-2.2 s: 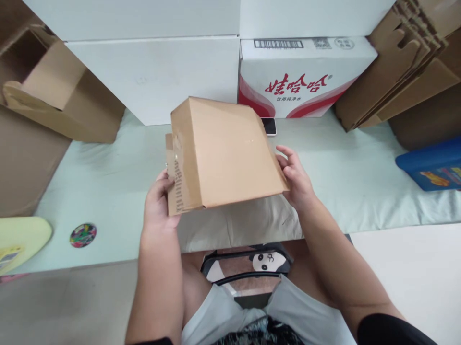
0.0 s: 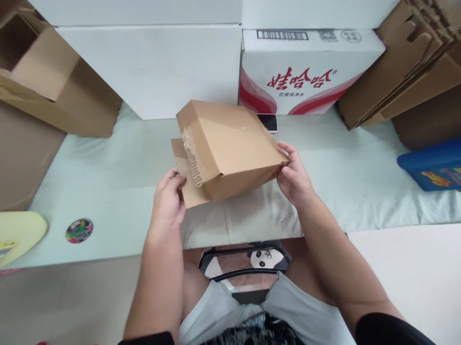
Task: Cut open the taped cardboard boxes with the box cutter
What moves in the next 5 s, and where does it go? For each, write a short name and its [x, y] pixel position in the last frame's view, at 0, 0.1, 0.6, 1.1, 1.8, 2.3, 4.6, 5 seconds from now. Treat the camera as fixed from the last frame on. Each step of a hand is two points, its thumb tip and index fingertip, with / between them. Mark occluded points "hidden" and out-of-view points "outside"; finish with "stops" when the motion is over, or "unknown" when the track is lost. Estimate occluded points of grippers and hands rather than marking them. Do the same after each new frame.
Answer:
brown cardboard box with torn flap: [229, 151] [229, 151] [234, 149] [240, 146] [236, 146] [234, 145] hidden [196, 130]
white box cutter: hidden hidden hidden hidden [277, 180] hidden [280, 162] [280, 162]
right hand: [281, 166]/[278, 146] [281, 165]/[279, 146] [290, 152]/[282, 154] [281, 154]/[284, 162] [284, 156]/[281, 158] [276, 159]/[273, 150] [290, 167]/[291, 149] [276, 183]/[279, 148]

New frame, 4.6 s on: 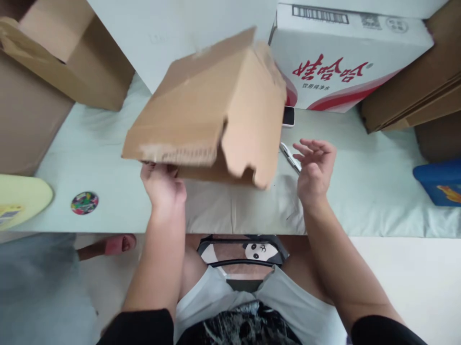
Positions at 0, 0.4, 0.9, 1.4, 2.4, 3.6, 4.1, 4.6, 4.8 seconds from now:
brown cardboard box with torn flap: hidden [212, 111] [246, 94] [216, 107] [268, 270] [235, 149] outside [419, 102] [385, 103]
right hand: [308, 162]/[310, 144] [292, 176]/[297, 141] [289, 158]/[300, 141] [277, 168]/[282, 144] [308, 194]/[284, 158] [310, 179]/[291, 169] outside unknown

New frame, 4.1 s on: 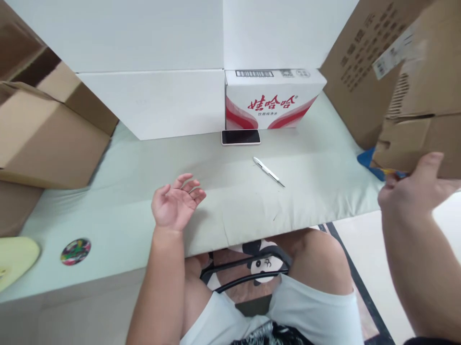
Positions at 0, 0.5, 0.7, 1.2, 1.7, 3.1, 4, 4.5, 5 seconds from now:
brown cardboard box with torn flap: [425, 101] [338, 112] [323, 114] stops
brown cardboard box with clear tape: [47, 139] [47, 139] [47, 139] [47, 139] [48, 152] [203, 194] [209, 192] [208, 190] [213, 195]
left hand: [170, 181]/[187, 176] [176, 180]/[191, 176] [170, 179]/[185, 175] [87, 215]/[100, 211] [30, 240]/[42, 236] [153, 189]/[142, 175] [128, 187]/[145, 196] [133, 182]/[149, 185] [182, 187]/[184, 177]

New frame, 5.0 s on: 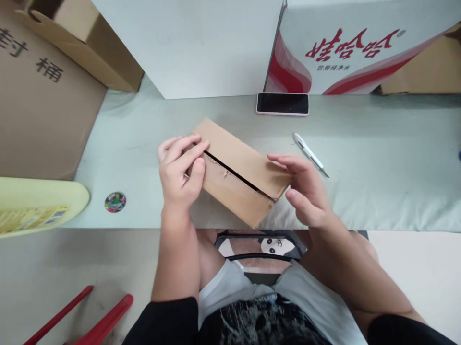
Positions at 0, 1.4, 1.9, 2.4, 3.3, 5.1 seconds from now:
brown cardboard box with clear tape: [239, 172] [267, 156] [262, 166] [257, 168] [281, 176] [257, 151]
white box cutter: [310, 154] [310, 154] [310, 154] [330, 139] [351, 201] hidden
left hand: [208, 160]/[210, 148] [239, 186]/[228, 194] [238, 174]/[239, 150] [242, 184]/[244, 151] [283, 203]/[282, 170] [217, 191]/[210, 168]
right hand: [285, 192]/[274, 162] [298, 190]/[285, 183] [300, 166]/[290, 167] [321, 147]/[325, 150] [301, 179]/[299, 175] [284, 179]/[289, 166]

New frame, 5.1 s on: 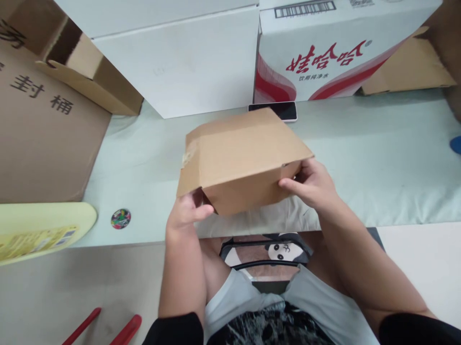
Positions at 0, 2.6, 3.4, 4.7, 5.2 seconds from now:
brown cardboard box with clear tape: [243, 161] outside [410, 54] stops
brown cardboard box with notched flaps: [95, 75] [95, 75] [95, 75] [96, 77] [108, 103]
left hand: [213, 200]/[207, 179] [164, 168]/[170, 169] [116, 188]/[120, 190] [76, 210]/[67, 221] [66, 213]/[63, 223]
right hand: [275, 183]/[280, 171] outside [218, 127]/[219, 116] [85, 104]/[104, 96] [130, 131]/[117, 125]

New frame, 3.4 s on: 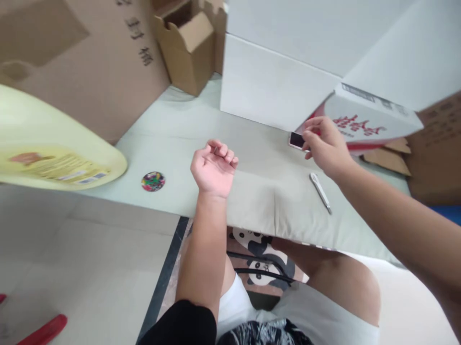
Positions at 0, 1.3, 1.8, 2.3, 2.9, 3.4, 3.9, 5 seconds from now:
brown cardboard box with notched flaps: [187, 50] [188, 53] [190, 76] [281, 178] [304, 182] [299, 180] [302, 161] [300, 192]
left hand: [211, 145]/[215, 148] [149, 149]/[149, 155] [143, 148]/[143, 156] [239, 142]/[238, 140] [304, 141]/[274, 147] [283, 149]/[268, 162] [286, 153]/[278, 140] [295, 161]/[285, 145]
right hand: [300, 134]/[302, 127] [184, 69]/[194, 70] [211, 106]/[199, 97] [348, 222]/[340, 229] [373, 222]/[369, 227] [366, 223]/[363, 229] [331, 193]/[333, 181] [341, 234]/[338, 192]

